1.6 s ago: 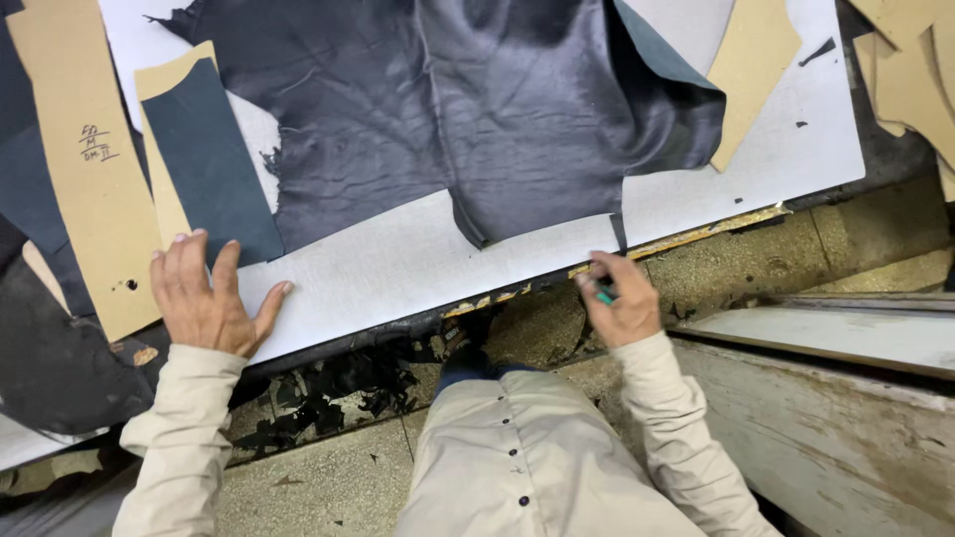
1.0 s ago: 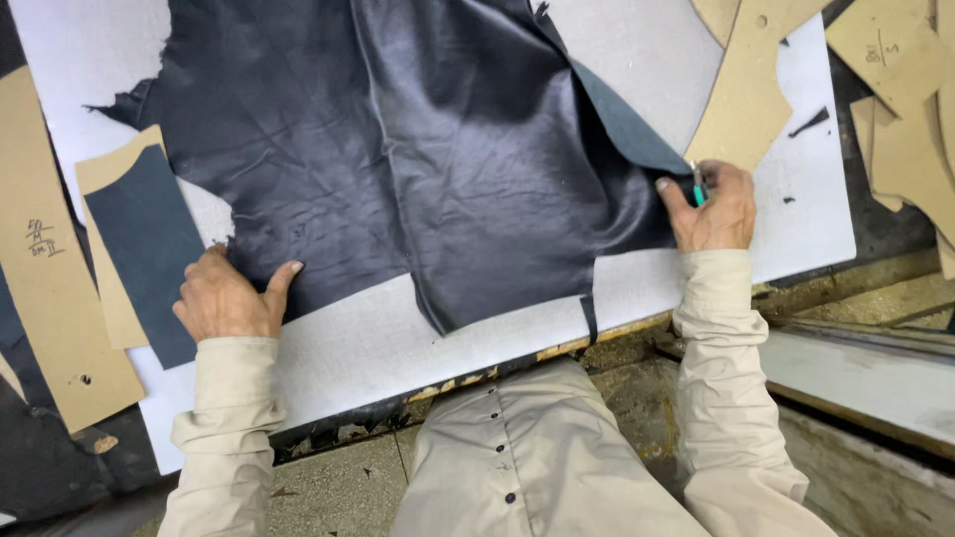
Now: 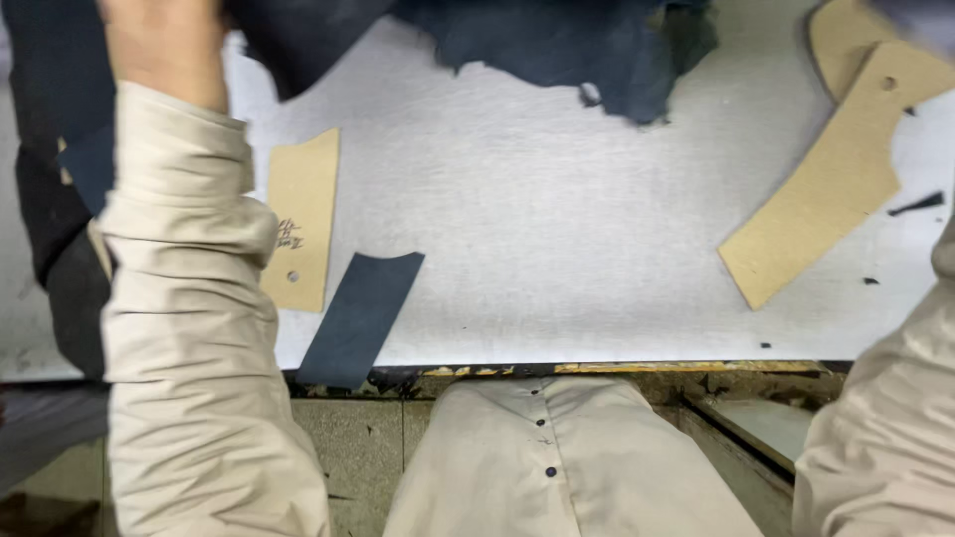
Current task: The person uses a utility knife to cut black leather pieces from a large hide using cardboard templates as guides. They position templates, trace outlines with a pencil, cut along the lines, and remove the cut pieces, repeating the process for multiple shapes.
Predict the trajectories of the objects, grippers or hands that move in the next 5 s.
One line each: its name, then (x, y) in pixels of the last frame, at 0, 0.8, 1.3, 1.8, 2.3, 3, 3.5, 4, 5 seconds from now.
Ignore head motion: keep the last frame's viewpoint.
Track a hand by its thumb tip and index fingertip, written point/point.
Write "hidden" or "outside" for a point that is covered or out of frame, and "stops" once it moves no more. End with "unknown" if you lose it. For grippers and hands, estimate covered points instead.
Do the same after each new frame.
large black leather hide: (321, 33) (582, 71) (589, 69) (578, 53) (571, 20) (561, 37) (651, 115) outside (497, 128)
green utility knife: hidden (789, 225) (805, 231) (807, 232) (809, 232) (806, 232) hidden hidden (801, 282)
short cardboard template: (301, 221) (318, 214) (243, 205) (389, 287) (356, 257) outside stops
short blue-grey leather piece: (363, 318) (363, 318) (363, 318) (378, 384) (316, 358) (143, 67) stops
left hand: outside (343, 276)/(275, 249) (215, 242)/(219, 234) (383, 317)/(339, 303) (334, 281)/(335, 265) (393, 133)/(375, 51) (420, 210)/(455, 193) outside (543, 269)/(498, 186)
right hand: (896, 149)/(913, 135) (743, 216)/(758, 220) (765, 217)/(770, 268) (761, 194)/(756, 205) (745, 177)/(750, 181) (777, 215)/(785, 220) (947, 257)/(948, 267) outside (773, 255)/(813, 244)

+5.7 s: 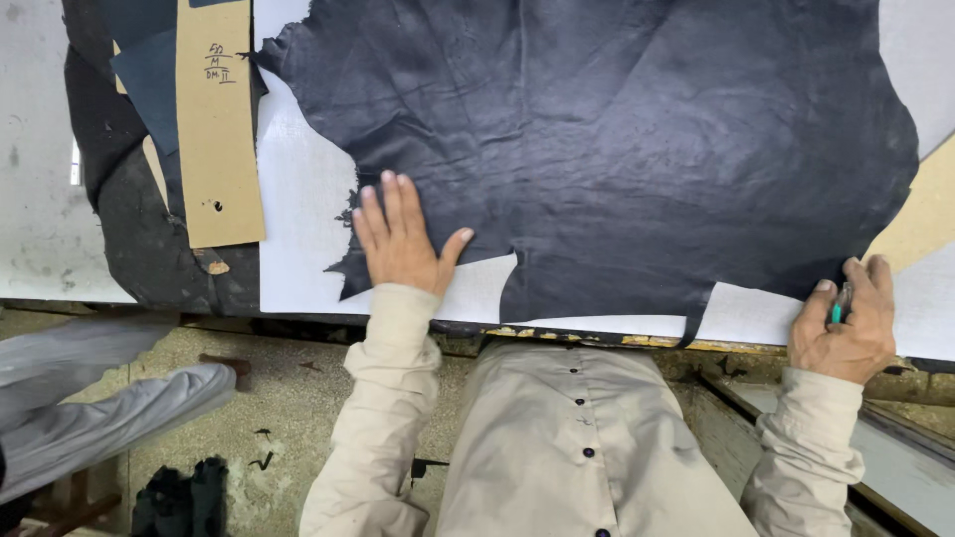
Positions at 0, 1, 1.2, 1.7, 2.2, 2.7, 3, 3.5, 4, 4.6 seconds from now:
large black leather hide: (597, 149) (590, 118) stops
green utility knife: (837, 309) (693, 401) (794, 409) outside outside (890, 382) (858, 282) (858, 323) (924, 311) (828, 318)
long curved cardboard template: hidden outside outside outside outside (750, 281) (617, 214) (603, 220) (597, 219) (640, 223)
angular cardboard template: (925, 209) (925, 209) (925, 209) (925, 209) (925, 209) (925, 209) (925, 209) outside outside outside
left hand: (484, 235)/(416, 176) (536, 302)/(517, 235) (569, 280)/(544, 210) (738, 384)/(735, 292) (780, 425)/(765, 354) (536, 304)/(535, 290) (425, 248)/(402, 233) (419, 274)/(379, 241) (418, 276)/(392, 248) (425, 279)/(404, 239)
right hand: (834, 295)/(848, 273) (682, 384)/(666, 369) (787, 388)/(789, 375) outside outside (941, 324)/(948, 335) (797, 261)/(818, 279) (827, 294)/(867, 291) (911, 305)/(941, 289) (791, 306)/(826, 277)

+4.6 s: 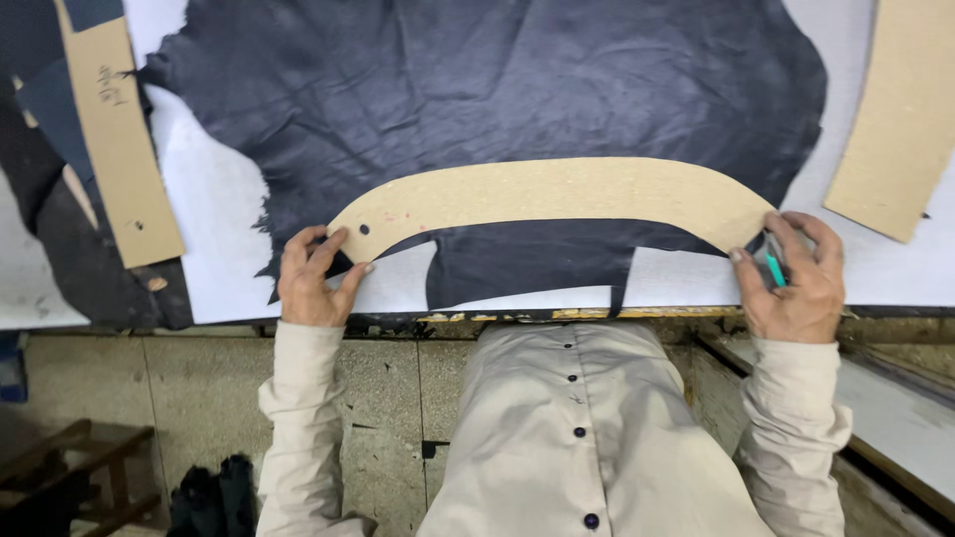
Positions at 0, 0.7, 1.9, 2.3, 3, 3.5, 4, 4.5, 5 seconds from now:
green utility knife: (774, 264) (776, 271) (467, 222) (600, 218) (711, 255) (790, 318) (730, 275) (570, 190) (445, 164)
long curved cardboard template: (555, 188) (539, 186) (557, 185) (517, 194) (607, 200) (555, 179) (543, 188) (541, 188) (558, 175)
left hand: (368, 269)/(340, 231) (362, 268)/(333, 240) (492, 191)/(499, 172) (432, 223)/(494, 177) (556, 221)/(640, 205) (605, 219)/(647, 206) (649, 240)/(722, 222) (557, 289)/(522, 210) (567, 307)/(516, 222)
right hand: (737, 256)/(769, 221) (744, 259)/(773, 225) (412, 268)/(380, 258) (524, 239)/(496, 216) (621, 258)/(614, 234) (785, 308)/(804, 292) (706, 303)/(728, 284) (583, 202)/(577, 187) (397, 223)/(361, 212)

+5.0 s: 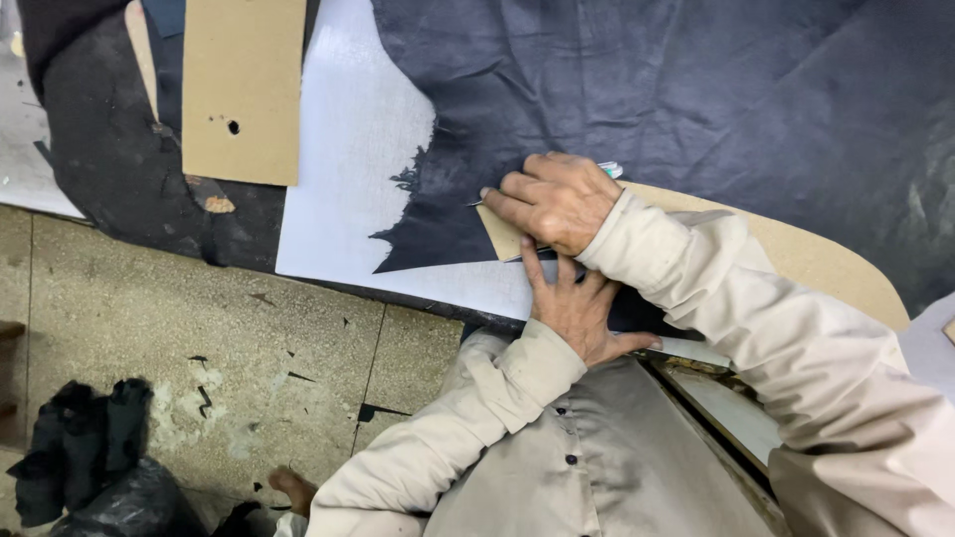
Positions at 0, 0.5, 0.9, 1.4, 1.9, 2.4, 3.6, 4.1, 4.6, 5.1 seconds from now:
green utility knife: (609, 170) (689, 203) (783, 240) (809, 322) (833, 399) hidden (871, 336) (759, 325) (753, 320) (733, 363)
long curved cardboard template: (716, 221) (685, 229) (653, 227) (721, 246) (738, 243) (700, 233) outside outside outside outside
long curved leather piece: hidden hidden hidden hidden hidden hidden (642, 216) (667, 248) (627, 249) (444, 93)
black leather offcut strip: hidden hidden hidden hidden hidden hidden (611, 295) (610, 308) (643, 303) (676, 298)
left hand: (656, 346)/(630, 246) (647, 354)/(622, 236) (693, 383)/(696, 277) (673, 386)/(690, 278) (678, 347)/(716, 260) (558, 213)/(640, 189) (451, 118)/(414, 29) (492, 231)/(454, 134) (646, 280)/(669, 180) (496, 43)/outside
right hand: (520, 213)/(486, 189) (710, 224)/(684, 189) (685, 232)/(684, 194) (874, 337)/(868, 304) (824, 401)/(846, 386) (489, 259)/(492, 227) (837, 315)/(858, 333) (787, 309)/(796, 310) (685, 292)/(709, 272) (679, 314)/(704, 299)

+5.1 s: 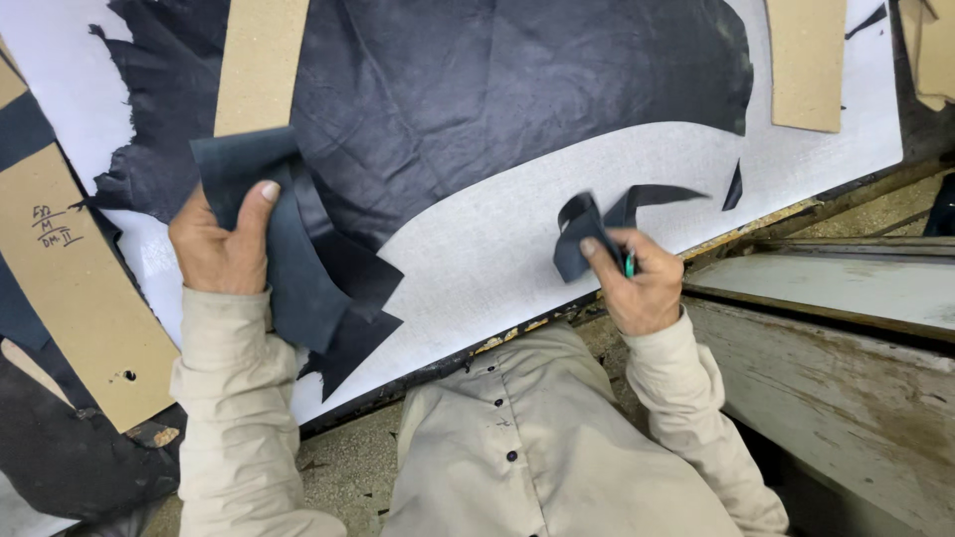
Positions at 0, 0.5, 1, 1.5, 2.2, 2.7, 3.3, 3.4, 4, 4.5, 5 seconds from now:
green utility knife: (630, 264) (645, 231) (669, 201) (700, 206) (630, 228) (626, 228) (490, 232) (485, 233) (719, 142) (492, 278) (525, 329)
long curved leather piece: (284, 231) (286, 198) stops
black leather offcut strip: (589, 236) (511, 161) (519, 198) (541, 214) (545, 218) (540, 218) (597, 196) (594, 194) (542, 244) (553, 228) (557, 230)
left hand: (270, 184)/(246, 156) (440, 207)/(361, 152) (465, 201)/(434, 186) (479, 275)/(442, 247) (464, 271)/(471, 265) (474, 276)/(464, 229) (474, 297)/(448, 216) (473, 300)/(447, 217) (469, 313)/(448, 233) (439, 263)/(430, 200) (473, 248)/(454, 193)
right hand: (566, 257)/(574, 234) (606, 222)/(646, 183) (636, 209)/(647, 203) (691, 204)/(697, 184) (629, 235)/(629, 212) (631, 237)/(626, 214) (503, 241)/(477, 231) (498, 244)/(470, 233) (646, 169)/(621, 161) (505, 296)/(504, 272) (549, 345)/(541, 319)

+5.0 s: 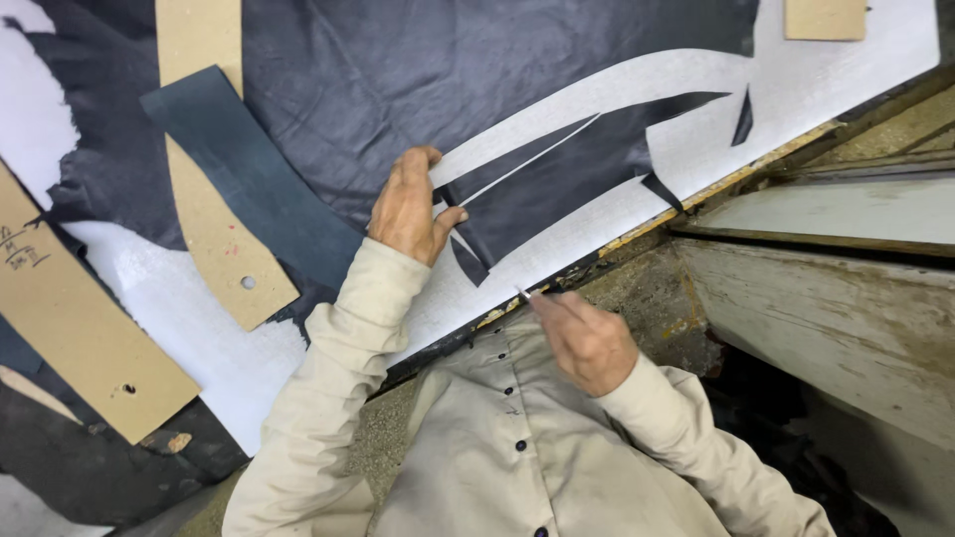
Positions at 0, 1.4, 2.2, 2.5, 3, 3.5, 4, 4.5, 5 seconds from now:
large black leather hide: (388, 75) (388, 75) (388, 75) (388, 75) (388, 75) outside (426, 30) (462, 88) (517, 52)
green utility knife: (527, 295) (692, 128) (673, 161) (682, 128) (736, 91) outside (825, 49) (827, 71) (809, 109)
long curved cardboard template: (200, 48) (200, 48) (200, 48) (200, 48) (200, 48) (170, 12) (239, 64) stops
long curved leather piece: (251, 179) (251, 179) (251, 179) (251, 179) (251, 179) (156, 157) (145, 237) stops
black leather offcut strip: (552, 186) (450, 145) outside outside outside outside outside hidden hidden
pointed black leather scrap: hidden (638, 118) (652, 122) (648, 137) (539, 330) hidden hidden hidden hidden
thin V-shaped leather scrap: hidden (374, 221) (374, 221) (489, 169) hidden hidden hidden hidden hidden
left hand: (464, 216)/(436, 158) (459, 199)/(443, 181) (436, 311)/(397, 269) (485, 234)/(469, 206) (447, 278)/(405, 268) (212, 238)/(132, 228) (329, 280)/(281, 298) (404, 319)/(350, 323) (676, 135)/(587, 59)
right hand: (554, 309)/(543, 283) (663, 133)/(674, 113) (654, 147)/(669, 116) (653, 129)/(676, 94) (695, 109)/(698, 82) (720, 21)/(758, 4) (772, 58)/(793, 64) (783, 74)/(802, 81) (765, 101)/(776, 110)

